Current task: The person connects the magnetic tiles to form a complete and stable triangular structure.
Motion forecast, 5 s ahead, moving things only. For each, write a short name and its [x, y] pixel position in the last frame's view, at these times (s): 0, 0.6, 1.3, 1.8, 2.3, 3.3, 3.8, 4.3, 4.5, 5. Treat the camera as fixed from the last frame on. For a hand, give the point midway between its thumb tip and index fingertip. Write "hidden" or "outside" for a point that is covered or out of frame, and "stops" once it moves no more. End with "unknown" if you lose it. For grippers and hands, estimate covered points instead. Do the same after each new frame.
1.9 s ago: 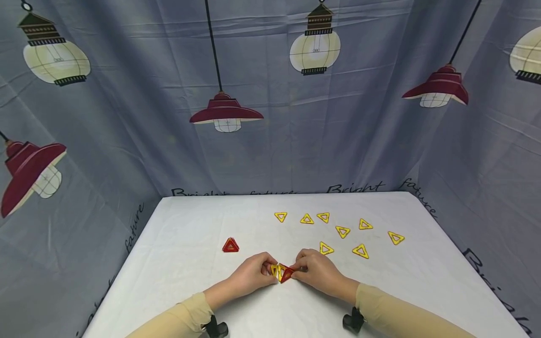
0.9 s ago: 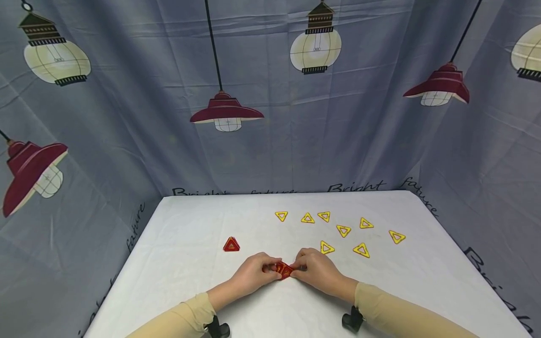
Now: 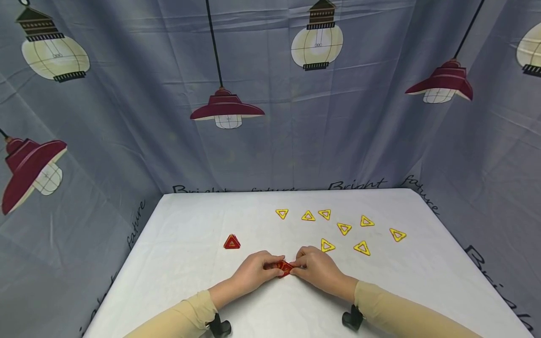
red and yellow magnetic tile pyramid: [284, 268] [284, 268] [282, 267] [272, 256] [265, 247] [259, 239] stops
left hand: [289, 266] [291, 265] [284, 268] [272, 262] [265, 252] [258, 241] [271, 248] [295, 265] [304, 268] [324, 271]
right hand: [295, 270] [295, 272] [293, 271] [284, 262] [276, 252] [271, 244] [290, 240] [332, 243] [347, 247] [370, 254]

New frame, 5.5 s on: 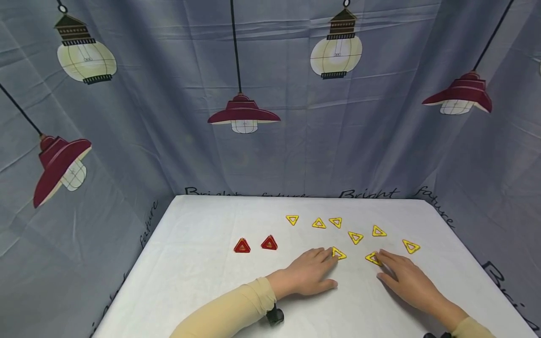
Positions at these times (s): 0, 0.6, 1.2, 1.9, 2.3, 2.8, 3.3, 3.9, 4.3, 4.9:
yellow triangular magnetic tile: [338, 254] [338, 254] [336, 260] [302, 283] [296, 284] [296, 283] [296, 284] [295, 284] [295, 283] hidden
yellow triangular magnetic tile: [374, 258] [373, 258] [373, 258] [373, 258] [373, 258] [366, 260] [345, 269] [331, 280] stops
left hand: [343, 271] [347, 270] [342, 275] [303, 291] [302, 287] stops
right hand: [382, 267] [381, 269] [380, 270] [380, 270] [380, 270] [372, 272] [352, 278] [338, 288] [336, 279] [334, 281]

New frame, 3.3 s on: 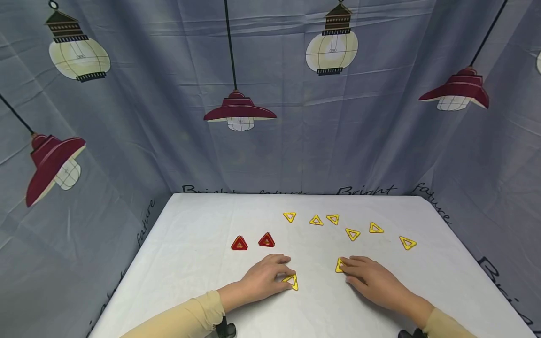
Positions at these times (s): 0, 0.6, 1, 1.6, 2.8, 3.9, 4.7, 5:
yellow triangular magnetic tile: [292, 281] [292, 281] [292, 280] hidden [292, 280] [297, 280] [311, 277] [311, 276]
yellow triangular magnetic tile: [341, 266] [327, 277] [327, 278] [327, 277] [323, 272] [319, 276] stops
right hand: [348, 275] [334, 284] [332, 276] [330, 277] [323, 276] [321, 281] stops

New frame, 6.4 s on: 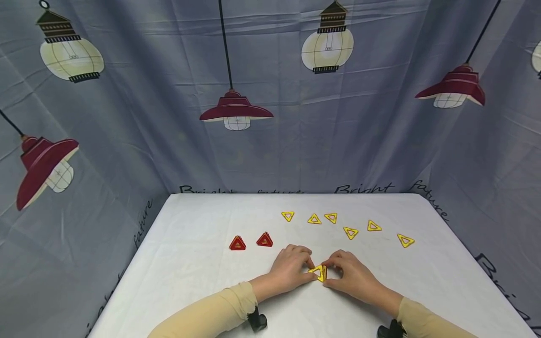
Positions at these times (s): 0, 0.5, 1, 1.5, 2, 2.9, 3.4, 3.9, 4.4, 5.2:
yellow triangular magnetic tile: [288, 215] [288, 215] [288, 215] [290, 217] [294, 232] [283, 265] [280, 269] stops
left hand: [320, 274] [315, 245] [309, 227] [306, 228] [305, 244] [286, 278] [283, 271] [284, 269] stops

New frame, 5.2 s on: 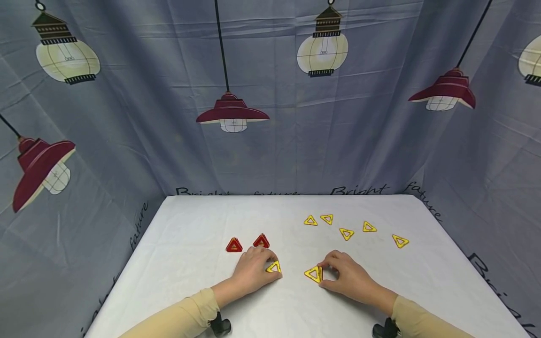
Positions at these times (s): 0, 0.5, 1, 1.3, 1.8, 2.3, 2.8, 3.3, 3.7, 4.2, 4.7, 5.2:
yellow triangular magnetic tile: [314, 274] [313, 274] [313, 274] [313, 274] [314, 274] [312, 273] [310, 270] [306, 269] stops
yellow triangular magnetic tile: [320, 273] [321, 273] [320, 273] [320, 273] [320, 274] [320, 272] [317, 268] [311, 265] stops
yellow triangular magnetic tile: [274, 268] [275, 268] [276, 267] [278, 268] [281, 269] [282, 268] [287, 264] [295, 261] [299, 262] stops
left hand: [284, 270] [284, 270] [285, 270] [286, 271] [290, 274] [290, 271] [295, 266] [302, 264] [306, 264] stops
right hand: [323, 279] [323, 279] [323, 279] [324, 279] [323, 279] [324, 276] [321, 270] [316, 267] stops

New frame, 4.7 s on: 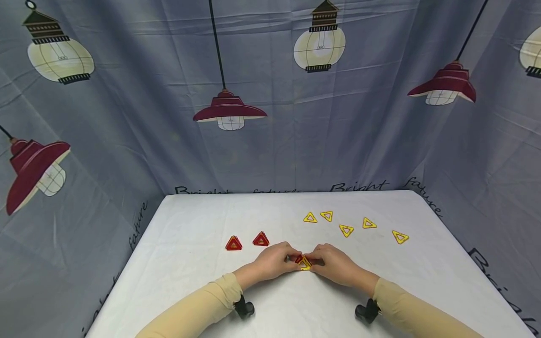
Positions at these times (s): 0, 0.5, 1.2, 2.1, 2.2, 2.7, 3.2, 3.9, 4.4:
left hand: [307, 263] [307, 264] [306, 266] [304, 268] [304, 268] [303, 267] [305, 267] [301, 267] [295, 265]

